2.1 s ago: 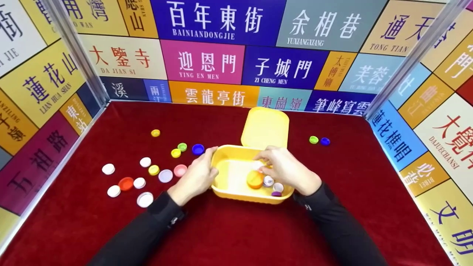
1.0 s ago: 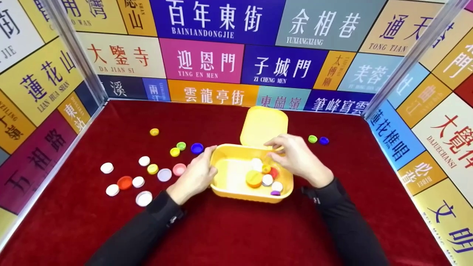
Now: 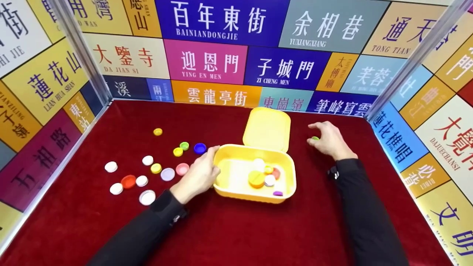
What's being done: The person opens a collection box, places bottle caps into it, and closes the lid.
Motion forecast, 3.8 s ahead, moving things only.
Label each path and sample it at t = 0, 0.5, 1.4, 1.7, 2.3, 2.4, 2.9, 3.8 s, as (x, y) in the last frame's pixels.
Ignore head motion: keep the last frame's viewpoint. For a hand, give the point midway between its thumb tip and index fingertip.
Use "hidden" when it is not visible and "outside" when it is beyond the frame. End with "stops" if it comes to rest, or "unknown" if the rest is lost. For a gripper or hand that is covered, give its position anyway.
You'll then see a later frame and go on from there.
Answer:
green bottle cap: (315, 138) (315, 140) (312, 141) (309, 139) (299, 139) (295, 140) (277, 153) (259, 168)
right hand: (313, 130) (313, 138) (312, 139) (309, 137) (299, 137) (296, 138) (275, 152) (265, 165)

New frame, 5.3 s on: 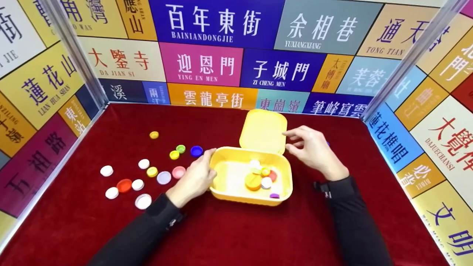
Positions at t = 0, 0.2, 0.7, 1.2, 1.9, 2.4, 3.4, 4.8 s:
small blue bottle cap: (328, 143) (328, 143) (328, 143) (328, 143) (318, 148) (316, 147) (284, 146) (272, 174)
right hand: (289, 138) (296, 135) (310, 137) (315, 141) (316, 146) (315, 143) (283, 144) (268, 160)

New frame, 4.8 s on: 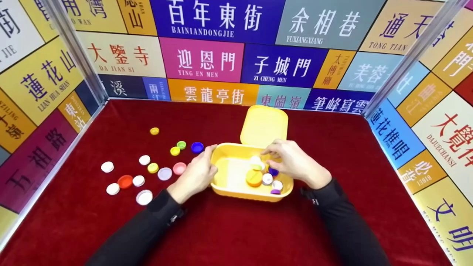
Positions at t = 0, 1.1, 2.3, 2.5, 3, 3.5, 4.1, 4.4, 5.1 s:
large blue bottle cap: (197, 148) (197, 148) (197, 148) (197, 148) (200, 149) (200, 148) (219, 144) (233, 159) (235, 177)
left hand: (220, 152) (220, 152) (213, 144) (210, 142) (206, 146) (207, 145) (230, 141) (243, 156) (247, 167)
right hand: (269, 156) (286, 155) (285, 164) stops

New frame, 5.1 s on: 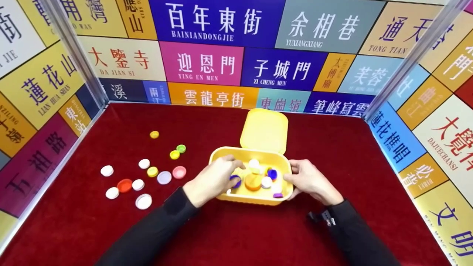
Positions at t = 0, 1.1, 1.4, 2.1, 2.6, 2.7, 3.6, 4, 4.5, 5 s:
golden yellow bottle cap: (154, 134) (154, 134) (154, 134) (154, 134) (161, 137) (162, 137) (174, 141) (210, 155) (227, 173) (224, 175)
left hand: (246, 170) (211, 140) (181, 132) (161, 134) (162, 137) (161, 137) (185, 139) (220, 152) (237, 171) (237, 170)

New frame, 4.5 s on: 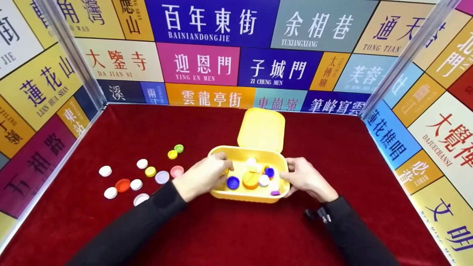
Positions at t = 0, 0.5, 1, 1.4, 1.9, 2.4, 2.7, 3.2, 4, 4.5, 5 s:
green bottle cap: (179, 149) (179, 149) (179, 149) (179, 149) (179, 149) (179, 148) (179, 148) (184, 144) (219, 154) (227, 166) (228, 169)
left hand: (234, 169) (234, 168) (226, 152) (207, 142) (192, 144) (188, 145) (187, 146) (194, 142) (229, 152) (237, 165) (237, 164)

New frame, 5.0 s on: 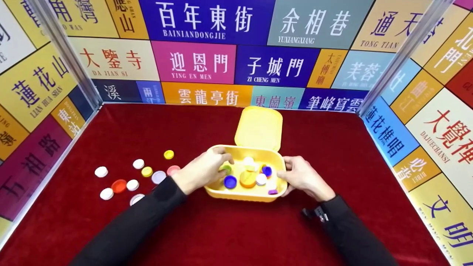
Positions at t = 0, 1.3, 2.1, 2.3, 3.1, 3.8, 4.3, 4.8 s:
bright yellow bottle cap: (169, 154) hidden (169, 156) (168, 156) (190, 150) (217, 168) (219, 173) (218, 175)
left hand: (234, 164) (197, 145) (177, 152) (178, 152) (199, 148) (228, 165) (229, 170) (231, 169)

